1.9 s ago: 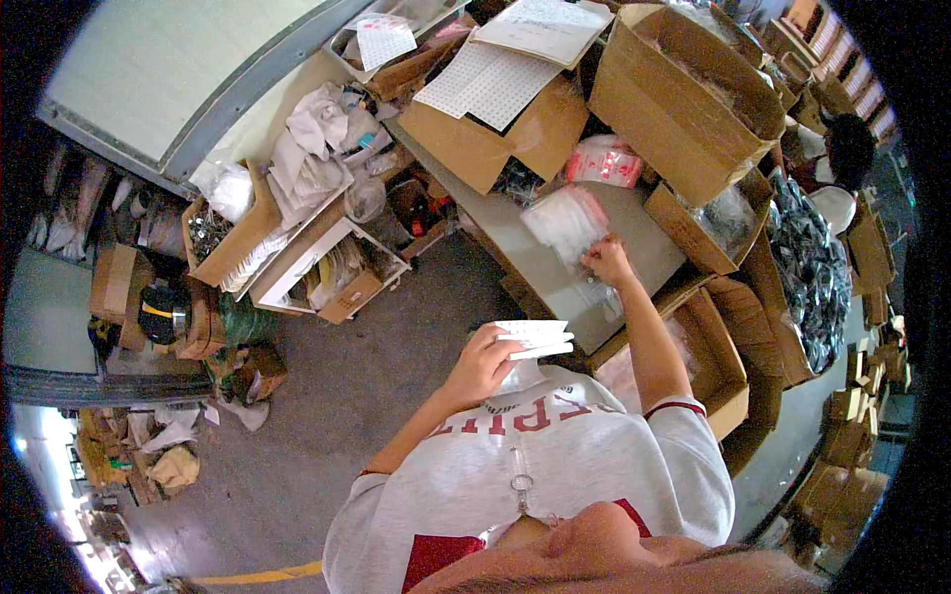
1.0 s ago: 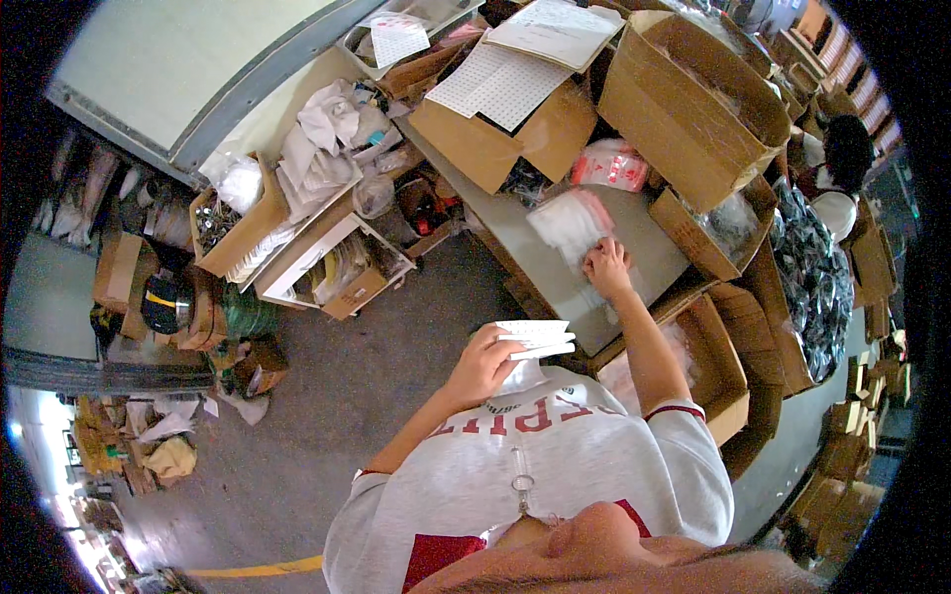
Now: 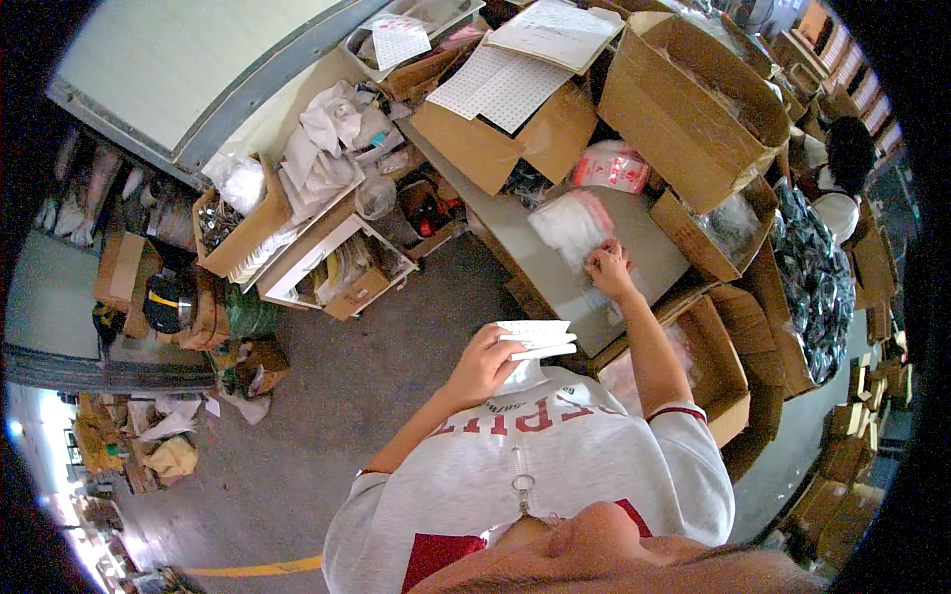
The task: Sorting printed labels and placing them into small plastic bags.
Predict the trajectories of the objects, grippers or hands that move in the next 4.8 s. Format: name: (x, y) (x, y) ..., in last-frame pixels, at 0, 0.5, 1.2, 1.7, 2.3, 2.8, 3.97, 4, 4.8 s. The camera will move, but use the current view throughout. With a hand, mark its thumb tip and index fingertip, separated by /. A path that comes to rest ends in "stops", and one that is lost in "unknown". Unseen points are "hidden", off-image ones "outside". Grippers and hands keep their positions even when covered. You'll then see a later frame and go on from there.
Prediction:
small clear plastic bag: (593, 270) (594, 271) (602, 279) (606, 263) (596, 257) (653, 281) hidden hidden hidden
left hand: (516, 361)/(523, 347) (516, 360)/(523, 346) (515, 358)/(521, 346) (512, 358)/(518, 346) (522, 355)/(523, 343) (530, 349)/(532, 339) (534, 338)/(532, 326) (534, 336)/(531, 326) (528, 329)/(521, 326)
right hand: (587, 269)/(591, 263) (591, 266)/(598, 256) (622, 277)/(632, 268) (627, 265)/(636, 264) (615, 265)/(626, 259) (673, 289)/(678, 277) (558, 346)/(560, 326) (554, 342)/(556, 325) (548, 338)/(546, 330)

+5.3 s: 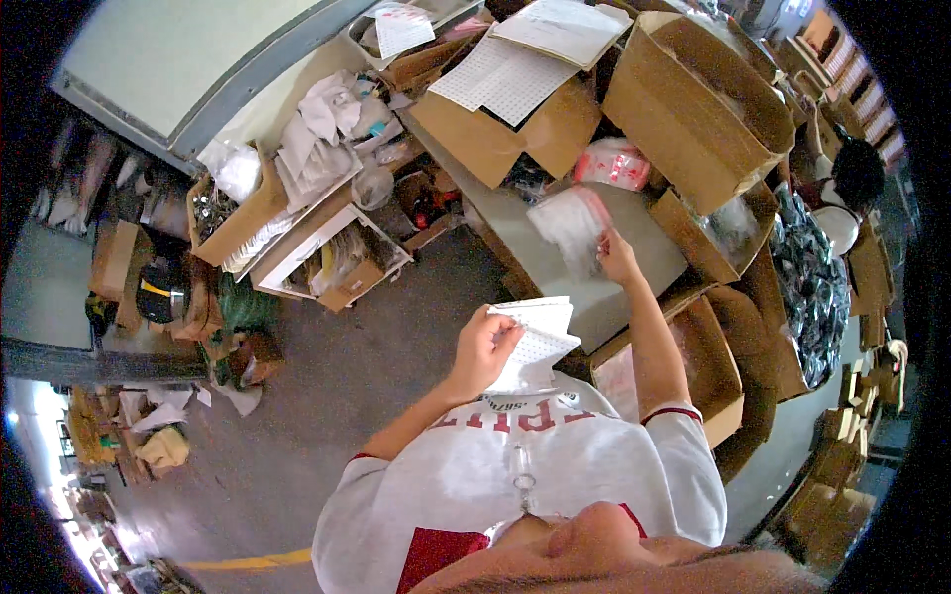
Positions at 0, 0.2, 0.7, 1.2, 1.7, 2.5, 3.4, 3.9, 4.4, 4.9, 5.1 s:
small clear plastic bag: (582, 249) (586, 252) (586, 249) (592, 274) (598, 271) (598, 271) (592, 276) (600, 272) stops
left hand: (521, 331)/(512, 328) (518, 331)/(510, 328) (514, 333)/(505, 330) (514, 332)/(506, 326) (522, 337)/(517, 329) (525, 352)/(523, 343) (522, 348)/(518, 338) (521, 343)/(517, 334) (528, 348)/(527, 340) (534, 355)/(535, 349) (535, 356)/(534, 350)
right hand: (600, 254)/(599, 239) (602, 252)/(607, 234) (598, 235)/(606, 223) (595, 235)/(605, 233) (543, 318)/(537, 302) (542, 337)/(538, 329) (606, 268)/(612, 255) (591, 248)/(598, 240) (540, 312)/(535, 297) (534, 325)/(533, 315) (536, 327)/(537, 318)

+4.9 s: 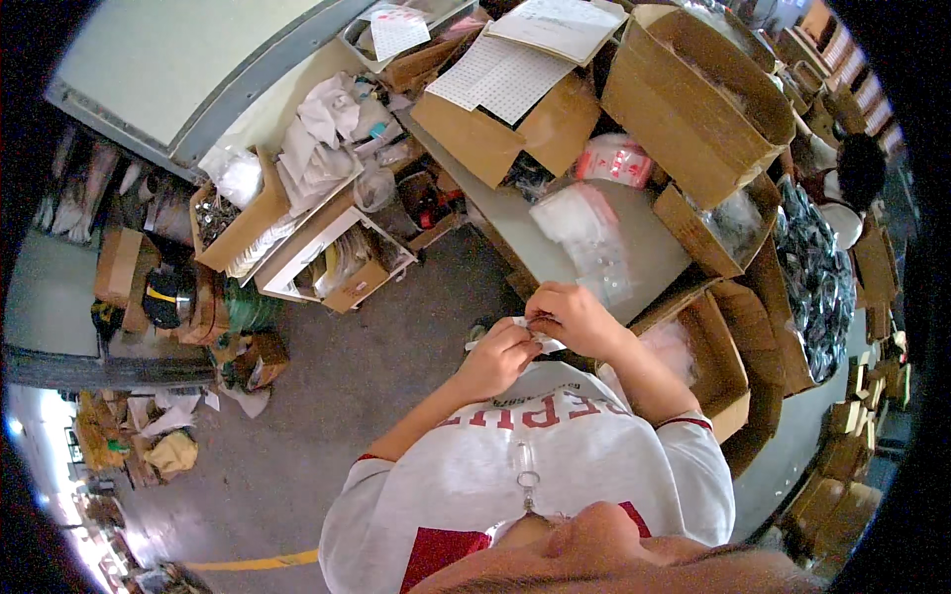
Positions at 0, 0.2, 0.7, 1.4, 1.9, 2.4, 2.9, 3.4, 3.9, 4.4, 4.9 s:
small clear plastic bag: (603, 273) (603, 273) (603, 273) (603, 273) (593, 275) (600, 273) (667, 294) hidden hidden hidden hidden
small clear plastic bag: hidden hidden hidden hidden hidden hidden hidden (577, 228) (592, 263) (604, 279) (604, 279)
left hand: (536, 355)/(537, 349) (537, 355)/(537, 349) (534, 354)/(533, 344) (534, 350)/(532, 338) (525, 351)/(523, 340) (527, 352)/(527, 340) (528, 352)/(526, 340) (525, 353)/(524, 341) (521, 349)/(519, 337) (523, 346)/(520, 337) (530, 352)/(524, 343)
right hand: (535, 325)/(534, 315) (538, 326)/(538, 318) (582, 281)/(582, 273) (588, 265)/(596, 251) (585, 248)/(597, 245) (616, 266)/(626, 258) (683, 290)/(687, 288) (580, 249)/(586, 217) (572, 277)/(585, 249) (538, 346)/(541, 336) (530, 339)/(534, 328)

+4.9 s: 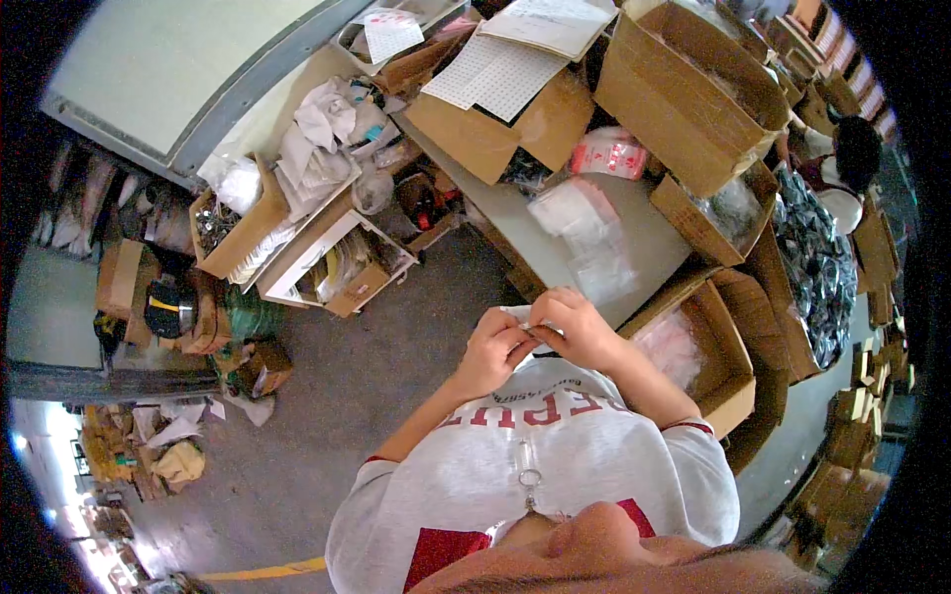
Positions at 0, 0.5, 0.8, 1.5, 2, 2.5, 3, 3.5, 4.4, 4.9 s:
folded white sheet of printed labels: (526, 322) (537, 324) (539, 335) (545, 328) (543, 327) (543, 327) (541, 322) (535, 309) (537, 321) (536, 323)
small clear plastic bag: (605, 272) (605, 272) (605, 272) (597, 272) (600, 273) (606, 276) (650, 271) hidden hidden hidden
left hand: (534, 346)/(528, 338) (541, 353)/(537, 339) (544, 358)/(543, 351) (548, 358)/(544, 351) (545, 357)/(542, 347) (543, 356)/(540, 346) (534, 344)/(533, 333) (510, 311)/(502, 308) (527, 334)/(521, 320) (525, 332)/(518, 324)
right hand: (534, 333)/(537, 322) (540, 314)/(542, 301) (535, 322)/(532, 308) (617, 274)/(613, 256) (623, 263)/(625, 253) (630, 278)/(645, 268) (674, 276)/(673, 265) (568, 340)/(578, 307) (560, 334)/(568, 329) (573, 327)/(575, 314)

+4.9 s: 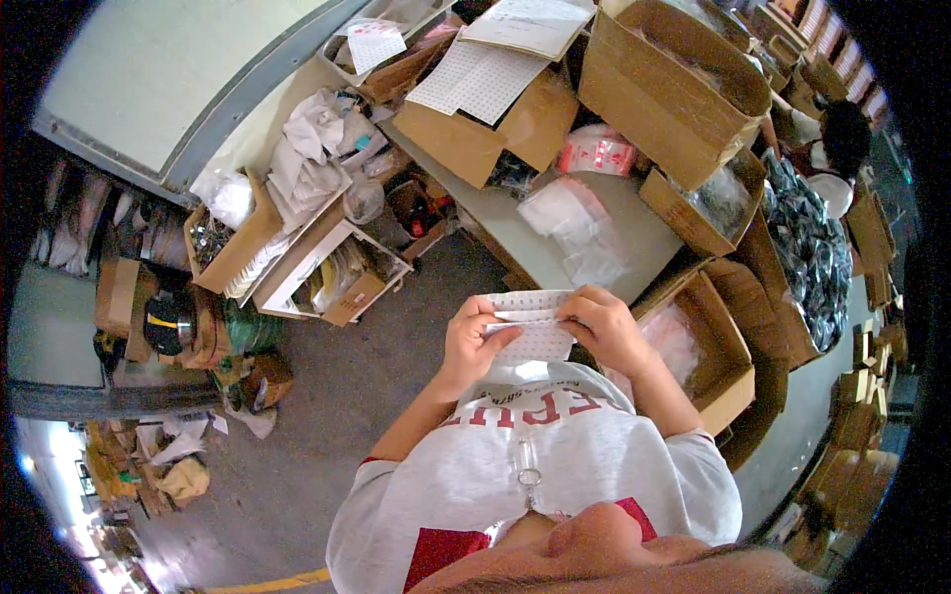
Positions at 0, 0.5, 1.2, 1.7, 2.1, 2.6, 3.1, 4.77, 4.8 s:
right hand: (566, 324)/(567, 311) (608, 257)/(608, 250) (591, 259)/(599, 243) (603, 231)/(610, 225) (559, 301)/(563, 281) (557, 315)/(559, 296) (556, 316)/(561, 305) (607, 267)/(608, 248) (599, 265)/(601, 247)

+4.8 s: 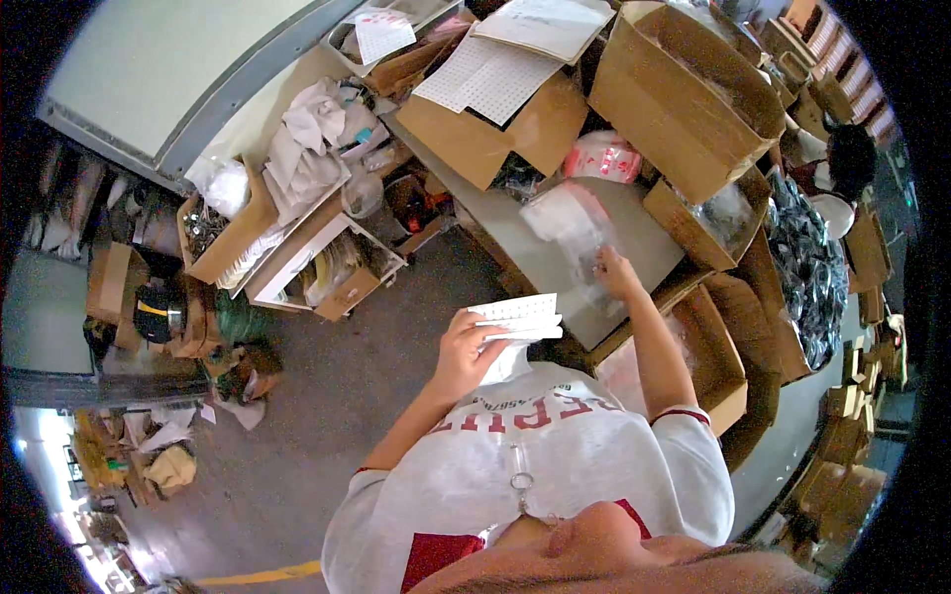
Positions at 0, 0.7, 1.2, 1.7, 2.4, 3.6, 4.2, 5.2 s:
left hand: (506, 341)/(504, 331) (499, 340)/(494, 330) (507, 358)/(510, 347) (508, 366)/(516, 355) (504, 355)/(504, 342) (499, 355)/(498, 343) (509, 353)/(508, 341) (516, 348)/(517, 335)
right hand: (596, 271)/(599, 253) (592, 241)/(599, 236) (546, 314)/(542, 299) (555, 320)/(556, 308) (618, 276)/(617, 262) (608, 247)/(624, 242) (620, 254)/(627, 254) (623, 263)/(628, 238)

